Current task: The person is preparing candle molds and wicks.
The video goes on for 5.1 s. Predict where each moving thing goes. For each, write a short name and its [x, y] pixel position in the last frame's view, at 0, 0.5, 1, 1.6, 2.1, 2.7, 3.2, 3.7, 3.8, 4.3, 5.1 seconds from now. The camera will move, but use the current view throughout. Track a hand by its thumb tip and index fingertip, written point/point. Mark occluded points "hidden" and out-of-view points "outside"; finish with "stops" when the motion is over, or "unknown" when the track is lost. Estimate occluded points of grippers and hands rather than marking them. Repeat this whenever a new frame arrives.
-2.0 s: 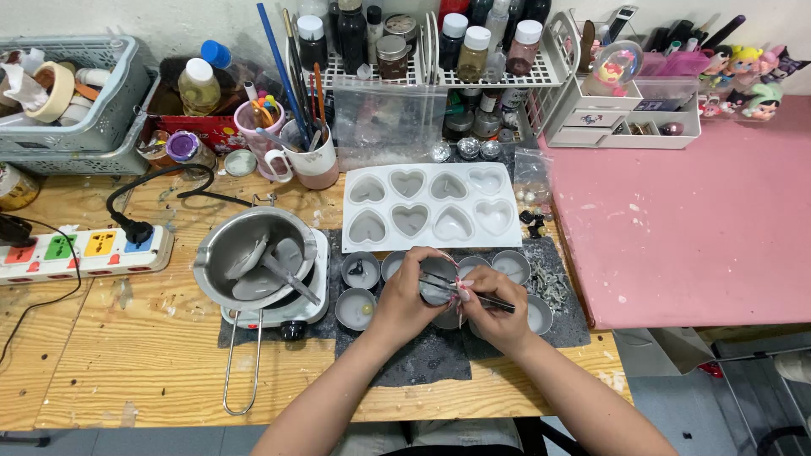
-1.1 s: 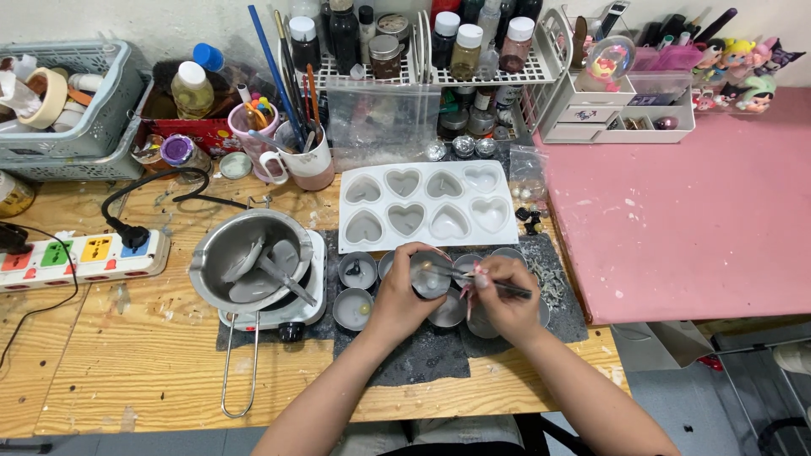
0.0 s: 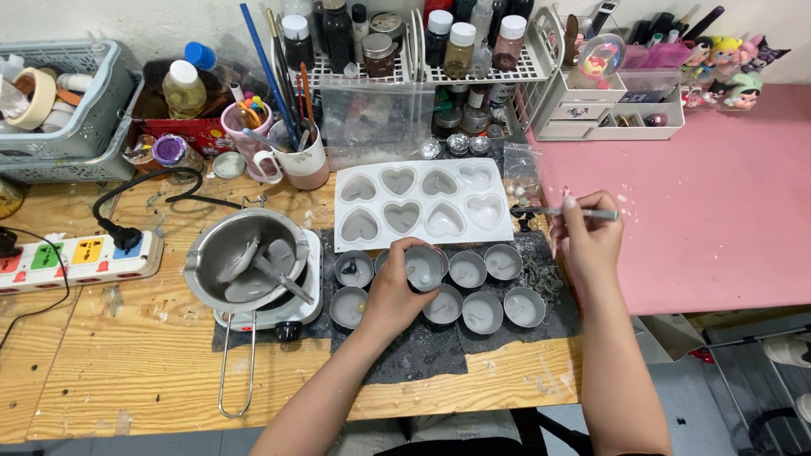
metal tweezers: [568, 212] [469, 278] [471, 272] [568, 216] [569, 212] [543, 224] [520, 231] [510, 239] stops
round metal candle tin: [423, 267] [426, 268] [425, 267] [423, 270] [423, 272] [388, 261] stops
left hand: [437, 290]/[418, 243] [436, 292]/[422, 247] [434, 292]/[419, 245] [435, 296]/[420, 249] [436, 296]/[419, 250] [420, 323]/[393, 279] [411, 335]/[398, 289] [373, 343]/[370, 317] [370, 345]/[366, 323] [356, 339]/[353, 323] [370, 337]/[364, 336]
right hand: [568, 199]/[574, 209] [465, 284]/[469, 274] [468, 275]/[474, 272] [569, 208]/[576, 215] [567, 199]/[579, 212] [545, 209]/[550, 220] [519, 220]/[524, 230] [509, 230]/[514, 236] [508, 230]/[514, 237] [501, 235]/[507, 239] [500, 238]/[504, 243]

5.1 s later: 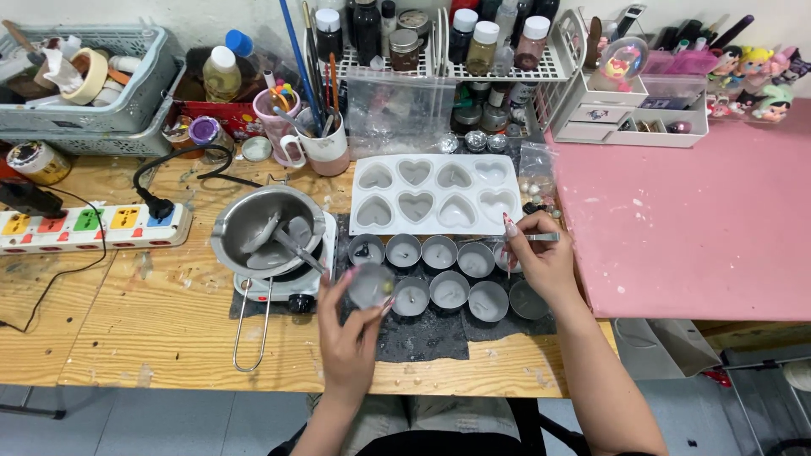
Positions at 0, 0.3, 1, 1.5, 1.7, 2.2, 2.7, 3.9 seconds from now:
metal tweezers: [517, 237] [535, 229] [490, 244] [485, 251] [481, 251] [483, 250] [472, 254] [528, 215]
round metal candle tin: [370, 286] [436, 228] [450, 230] [448, 227] [447, 223] [443, 229] [436, 230] [449, 246]
small yellow bead: [387, 288] [449, 237] [452, 232] [451, 230] [449, 228] [442, 230] [436, 228] [366, 178]
left hand: [381, 313]/[376, 311] [442, 259]/[431, 247] [451, 258]/[440, 212] [448, 254]/[438, 206] [449, 250]/[435, 201] [444, 258]/[436, 202] [446, 253]/[421, 212] [457, 270]/[449, 221]
right hand: [510, 230]/[514, 235] [536, 220]/[537, 226] [489, 244]/[497, 240] [477, 255]/[491, 251] [471, 255]/[484, 252] [484, 250]/[493, 247] [469, 255]/[475, 254] [540, 212]/[536, 208]

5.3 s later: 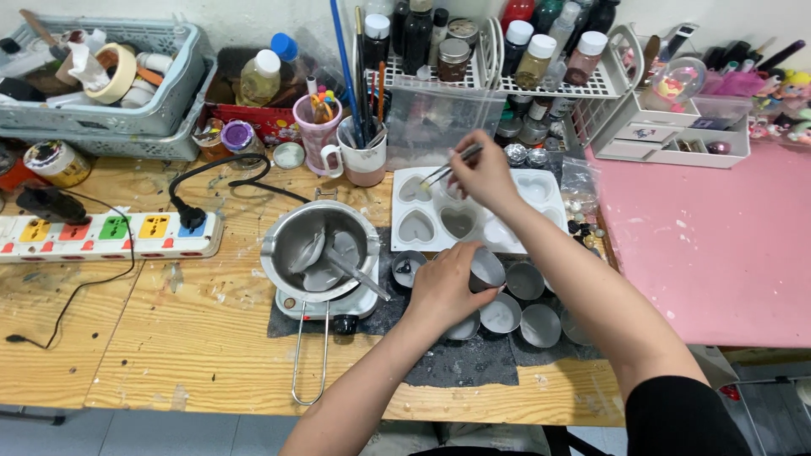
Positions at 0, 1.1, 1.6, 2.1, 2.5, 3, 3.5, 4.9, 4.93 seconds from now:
metal tweezers: [452, 165] [602, 202] [599, 217] [596, 231] [573, 234] hidden hidden [551, 277] [551, 279]
round metal candle tin: [487, 270] [477, 267] [478, 267] [445, 297] [414, 319] [412, 309] stops
round metal candle tin: [407, 270] [407, 270] [407, 270] [407, 270] [407, 270] [402, 271] [407, 263] [478, 272] [478, 272]
small yellow bead: [423, 185] [537, 231] hidden hidden hidden hidden hidden hidden hidden
small black ornament: [404, 267] [404, 267] [404, 267] [404, 267] [404, 267] hidden hidden [466, 265] [466, 265]
left hand: [495, 293]/[477, 243] [494, 290]/[473, 243] [492, 290]/[473, 242] [460, 326]/[440, 270] [431, 341]/[405, 296] [427, 346]/[407, 310] [423, 350]/[422, 328] [455, 240]/[484, 264] [455, 240]/[484, 262]
right hand: [450, 156]/[459, 152] [589, 199]/[586, 206] [525, 233]/[531, 223] [593, 249]/[603, 227] [559, 243]/[573, 228] [412, 294]/[416, 282] [417, 266]/[419, 259] [533, 278]/[527, 273] [532, 280]/[527, 274]

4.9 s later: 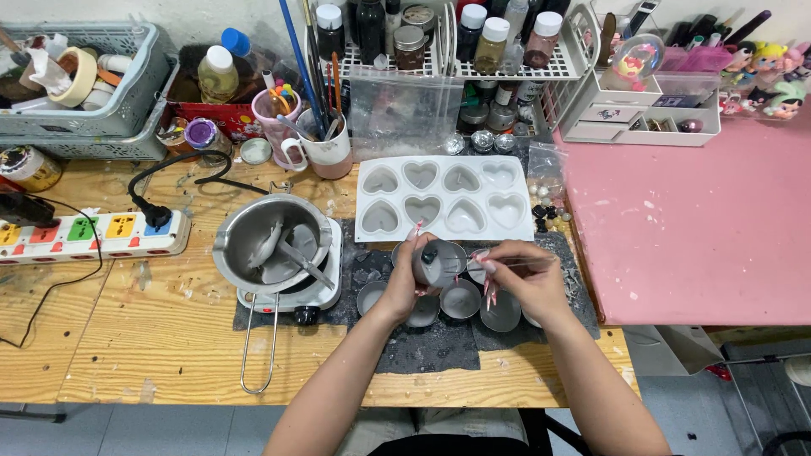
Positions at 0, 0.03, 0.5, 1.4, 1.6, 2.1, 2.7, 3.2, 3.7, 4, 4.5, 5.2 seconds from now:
metal tweezers: [504, 265] [504, 266] [479, 286] [548, 244] [589, 212] [553, 219] [536, 215] [537, 217] [534, 216] [562, 214] [596, 212] [591, 226]
round metal candle tin: [438, 262] [438, 262] [441, 270] [439, 262] [445, 255] [396, 256] [381, 256] [370, 256] stops
small black ornament: [428, 256] [428, 256] [432, 264] [500, 217] [513, 208] [503, 221] [503, 221] [502, 217] [503, 216] [521, 207] hidden hidden
left hand: [411, 231]/[442, 254] [411, 232]/[443, 253] [418, 237]/[443, 259] [411, 236]/[439, 252] [421, 240]/[446, 239] [410, 274]/[390, 237] [395, 269]/[378, 235] [391, 288]/[394, 249] [385, 266]/[372, 236] [382, 271]/[388, 233] [411, 265]/[389, 225] [440, 272]/[409, 224]
right hand: [488, 267]/[482, 262] [486, 269]/[481, 262] [467, 293]/[467, 274] [556, 225]/[535, 241] [599, 193]/[585, 213] [553, 204]/[551, 211] [531, 204]/[527, 209] [539, 201]/[536, 208] [529, 203]/[526, 209] [560, 196]/[551, 205] [597, 192]/[589, 206] [587, 225]/[583, 211]

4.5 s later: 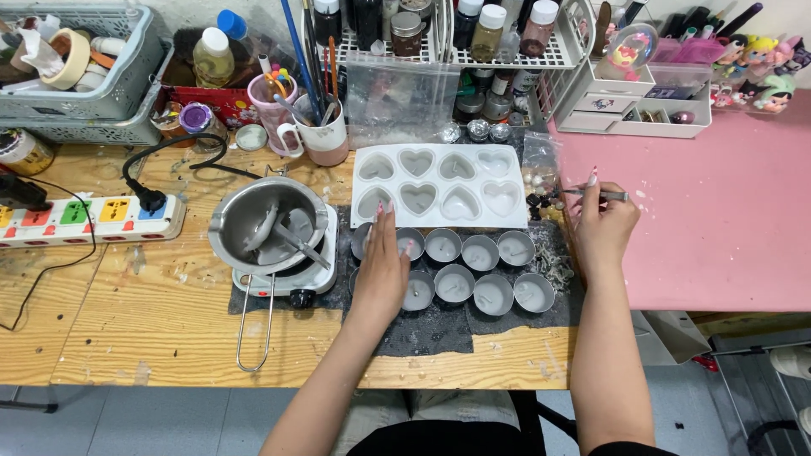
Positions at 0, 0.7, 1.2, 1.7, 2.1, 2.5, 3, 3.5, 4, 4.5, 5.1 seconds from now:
metal tweezers: [593, 194] [589, 207] [595, 229] stops
left hand: [408, 249]/[387, 208] [437, 257]/[406, 209] [435, 258]/[416, 214] [445, 226]/[438, 208] [447, 233]/[436, 205] [460, 206]/[439, 170] [472, 179]/[438, 142] [474, 180]/[434, 138] [461, 171]/[446, 143] [449, 166]/[435, 165] [471, 191]/[439, 142]
right hand: [593, 178]/[586, 192] [584, 210]/[580, 196] [591, 256]/[599, 237] [503, 192]/[511, 173] [460, 159]/[467, 142] [450, 149]/[468, 145] [455, 140]/[465, 135] [457, 133]/[462, 134] [459, 135]/[464, 129] [460, 144]/[463, 134] [458, 147]/[461, 134]

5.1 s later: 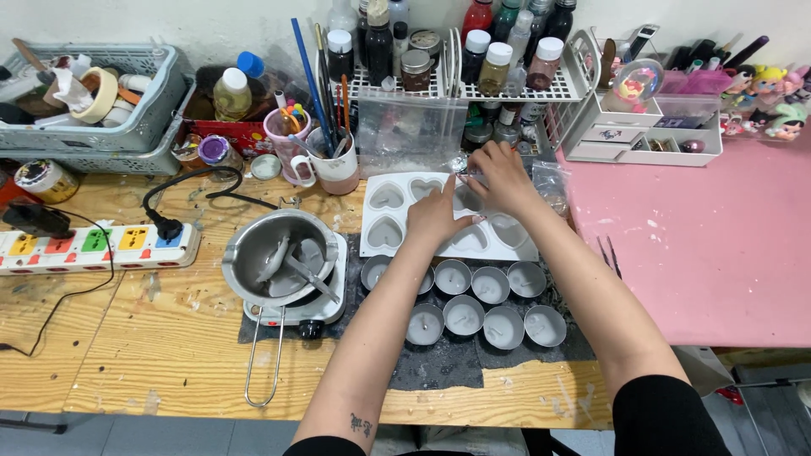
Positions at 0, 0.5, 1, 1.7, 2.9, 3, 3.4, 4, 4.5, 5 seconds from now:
white silicone heart mold: [447, 215] [445, 216] [445, 214] [433, 223] stops
gray wax heart: [469, 198] [466, 200] [464, 199] [420, 192] [301, 247] stops
left hand: [481, 224]/[449, 174] [478, 224]/[448, 179] [477, 224]/[446, 178] [452, 254]/[428, 217] [421, 250]/[413, 225] [433, 238]/[415, 207] [448, 210]/[407, 168] [437, 190]/[406, 182] [433, 192]/[415, 189] [418, 190]/[410, 193]
right hand: [468, 180]/[471, 167] [470, 192]/[477, 190] [460, 190]/[470, 186] [419, 195]/[420, 181] [431, 192]/[445, 181] [432, 188]/[445, 181] [433, 178]/[443, 164] [434, 170]/[442, 151] [434, 168]/[428, 159] [433, 179]/[431, 164]

